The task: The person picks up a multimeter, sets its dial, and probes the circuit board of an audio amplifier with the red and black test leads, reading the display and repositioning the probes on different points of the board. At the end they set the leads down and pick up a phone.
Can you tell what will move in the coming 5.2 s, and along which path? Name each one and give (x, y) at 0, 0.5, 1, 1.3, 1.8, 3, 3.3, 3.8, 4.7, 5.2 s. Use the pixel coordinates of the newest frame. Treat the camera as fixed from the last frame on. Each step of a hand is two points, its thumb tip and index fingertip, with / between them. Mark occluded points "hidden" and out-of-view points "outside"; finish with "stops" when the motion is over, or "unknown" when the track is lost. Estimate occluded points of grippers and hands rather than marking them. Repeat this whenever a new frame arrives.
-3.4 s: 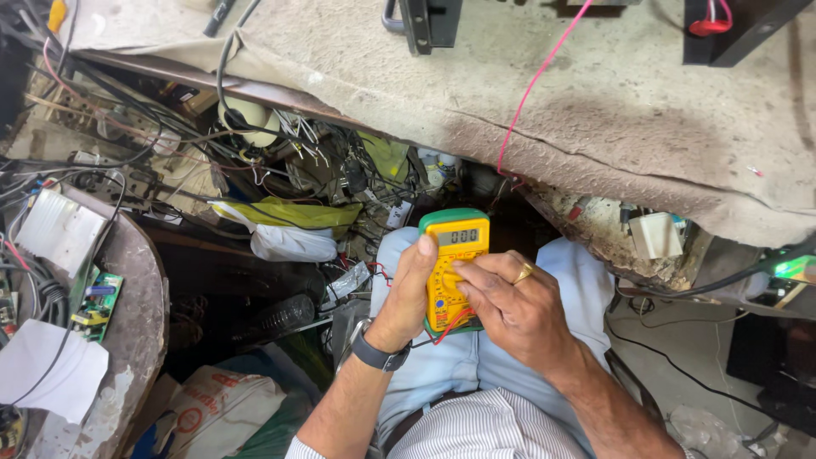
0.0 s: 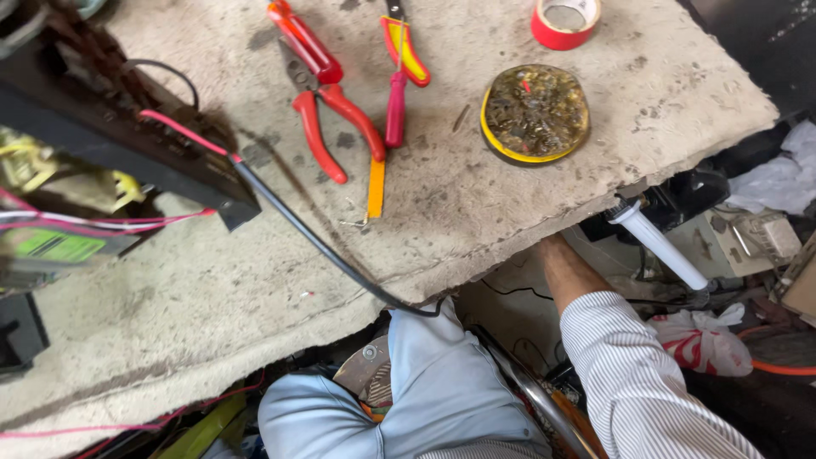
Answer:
red test probe with lead: hidden hidden hidden hidden hidden hidden hidden hidden (286, 415) (307, 402)
right hand: (495, 188)/(508, 179) (583, 370)/(587, 322) outside outside outside outside outside outside (333, 393)/(332, 386) (307, 412)/(288, 418)

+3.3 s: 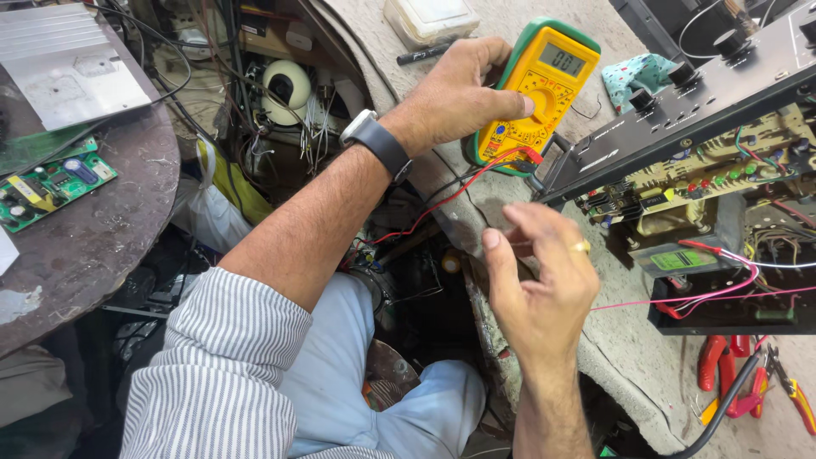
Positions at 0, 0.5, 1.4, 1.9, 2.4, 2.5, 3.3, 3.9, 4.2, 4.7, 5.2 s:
red test probe with lead: hidden hidden (409, 346) (450, 374) (441, 393) (438, 394) (485, 372) (498, 370) (508, 417) outside (713, 341)
black test probe with lead: hidden hidden (413, 350) (431, 371) (428, 356) (425, 353) (342, 256) (333, 298) (330, 315) (518, 334) (608, 274)
left hand: (528, 107)/(525, 80) (444, 157)/(433, 134) (417, 283)/(434, 295) (343, 279)/(314, 288) (439, 344)/(418, 298) (437, 347)/(418, 300) (337, 259)/(358, 242) (233, 272)/(226, 262) (327, 329)/(324, 313) (544, 338)/(569, 289) (612, 281)/(633, 281)
right hand: (489, 238)/(504, 218) (514, 240)/(520, 240) (399, 367)/(400, 362) (430, 372)/(431, 361) (420, 396)/(410, 390) (417, 394)/(409, 389) (475, 373)/(477, 366) (485, 367)/(488, 364) (497, 404)/(504, 409) (764, 444)/outside (717, 374)/(751, 358)

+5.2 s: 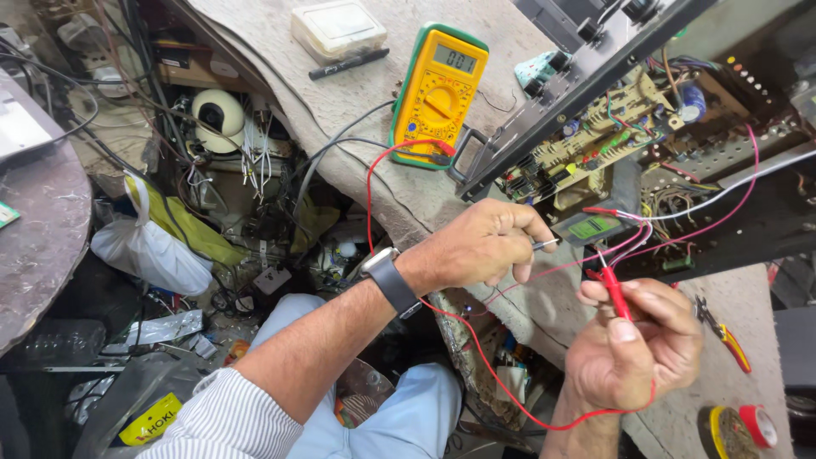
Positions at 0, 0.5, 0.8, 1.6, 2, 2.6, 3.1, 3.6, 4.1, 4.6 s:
red test probe with lead: (616, 293) (578, 308) (581, 315) (588, 357) (568, 356) (550, 400) (803, 397) outside (747, 194) (750, 184)
black test probe with lead: (525, 249) hidden hidden hidden (505, 299) (538, 354) (521, 252) (559, 197) (553, 214) (544, 223)
left hand: (528, 254)/(548, 252) (539, 238)/(534, 249) (532, 252)/(521, 267) (530, 234)/(519, 233) (538, 239)/(542, 247) (536, 325)/(568, 281) (563, 222)/(570, 199) (596, 185)/(593, 150) (588, 194)/(586, 165) (582, 210)/(570, 186)
right hand: (623, 321)/(646, 302) (579, 312)/(594, 302) (576, 315)/(585, 295) (581, 327)/(584, 305) (593, 363)/(564, 318) (530, 341)/(549, 336) (793, 343)/outside outside (742, 167)/(733, 169) (739, 153)/(741, 159)

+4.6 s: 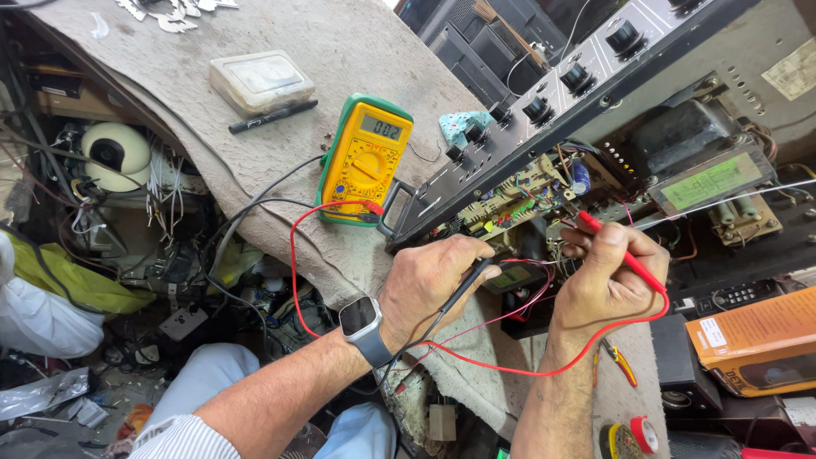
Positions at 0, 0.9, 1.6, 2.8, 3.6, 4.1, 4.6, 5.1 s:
red test probe with lead: (622, 252) (621, 252) (622, 253) (628, 197) (618, 197) (620, 194) (619, 201) (613, 199)
black test probe with lead: (464, 286) (493, 267) (512, 236) (512, 218) (512, 217) (508, 215) (509, 204) (508, 204)
left hand: (495, 274)/(485, 253) (529, 263)/(516, 243) (537, 221)/(533, 188) (540, 213)/(536, 183) (537, 213)/(535, 182) (538, 205)/(533, 180) (535, 199)/(535, 181) (534, 197)/(532, 180)
right hand: (613, 229)/(615, 230) (595, 234)/(605, 223) (622, 249)/(618, 228) (617, 185)/(608, 183) (580, 183)/(590, 183) (593, 178)/(587, 174) (590, 186)/(587, 184) (587, 185)/(582, 184)

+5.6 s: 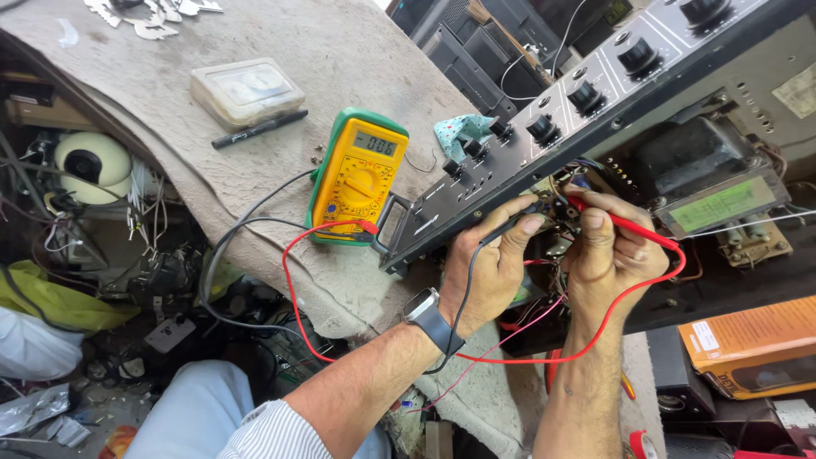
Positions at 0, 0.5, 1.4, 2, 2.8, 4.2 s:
red test probe with lead: (620, 222) (622, 221) (625, 223) (615, 244) (629, 254) (620, 234)
right hand: (594, 207)/(586, 200) (596, 207)/(593, 196) (601, 207)/(593, 197) (587, 214)/(594, 209) (610, 234)/(606, 228) (593, 213)/(597, 205)

